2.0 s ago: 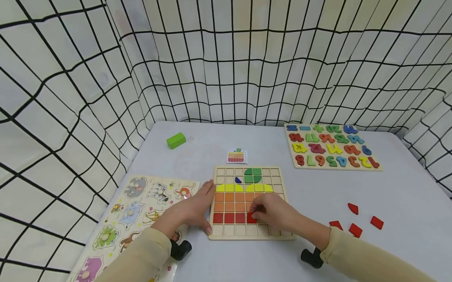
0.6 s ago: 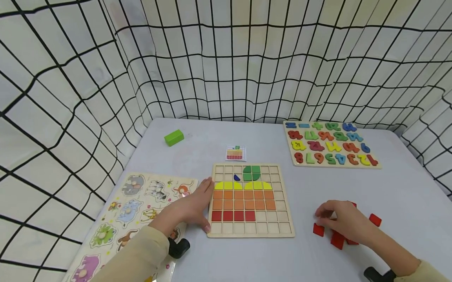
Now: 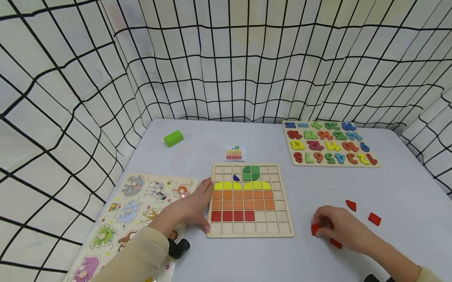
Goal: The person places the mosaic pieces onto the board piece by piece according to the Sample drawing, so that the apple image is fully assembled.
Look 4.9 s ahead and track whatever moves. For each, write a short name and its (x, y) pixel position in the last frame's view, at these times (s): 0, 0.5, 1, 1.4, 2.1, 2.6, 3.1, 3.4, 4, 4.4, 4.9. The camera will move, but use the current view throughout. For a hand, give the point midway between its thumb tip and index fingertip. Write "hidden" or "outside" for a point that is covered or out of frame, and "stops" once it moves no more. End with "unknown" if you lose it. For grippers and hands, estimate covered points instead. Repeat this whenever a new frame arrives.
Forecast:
red square tile: (316, 230) (282, 213) (260, 215) stops
red square tile: (334, 222) (334, 222) (334, 222) (334, 222) (334, 222) (334, 222) (334, 222) (334, 222) (280, 216) (271, 216) (271, 216)
right hand: (304, 229) (273, 210) (251, 212) (251, 213) (292, 201) (339, 201) (320, 223) (321, 222) (269, 213) (261, 213) (261, 214)

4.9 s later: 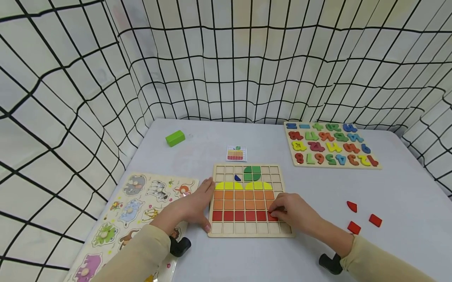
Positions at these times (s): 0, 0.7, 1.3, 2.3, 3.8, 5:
red quarter-circle tile: (338, 233) (338, 233) (340, 232) (249, 223) (217, 226) (217, 226)
right hand: (262, 214) (316, 214) (328, 234) (239, 220) (211, 233) (324, 197)

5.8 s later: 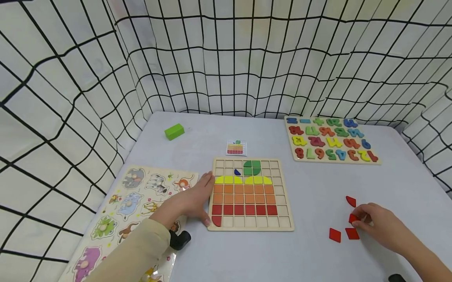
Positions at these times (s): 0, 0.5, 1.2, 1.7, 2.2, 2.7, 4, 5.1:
red square tile: (354, 219) (303, 206) (229, 221) stops
red square tile: (335, 235) (335, 235) (335, 235) (335, 235) (335, 235) (335, 235) (256, 216) (240, 222)
right hand: (342, 220) (294, 207) (221, 217) (218, 218) (225, 214) (305, 211) (248, 213) (230, 218)

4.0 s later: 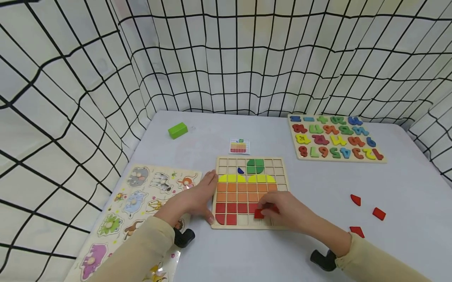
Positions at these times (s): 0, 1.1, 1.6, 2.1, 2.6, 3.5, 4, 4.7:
red square tile: (259, 214) (243, 220) stops
red square tile: (357, 231) (357, 231) (357, 231) (357, 231) (352, 228) (255, 219) stops
right hand: (251, 211) (234, 216) (282, 209) (340, 223) (338, 227) (247, 216) (245, 216) (302, 199)

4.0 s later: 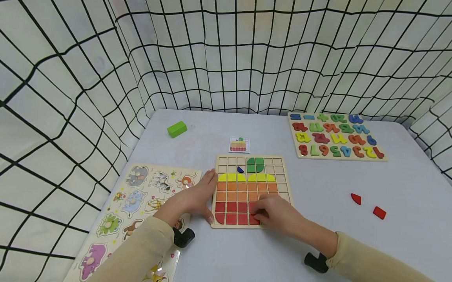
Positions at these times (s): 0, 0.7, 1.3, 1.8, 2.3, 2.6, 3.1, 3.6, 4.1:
red square tile: (380, 212) (380, 212) (380, 211) (364, 201) (285, 208) (268, 216) (266, 220) stops
right hand: (245, 216) (302, 199) (367, 212) (352, 202) (277, 206) (260, 213) (257, 216) (258, 215) (313, 194)

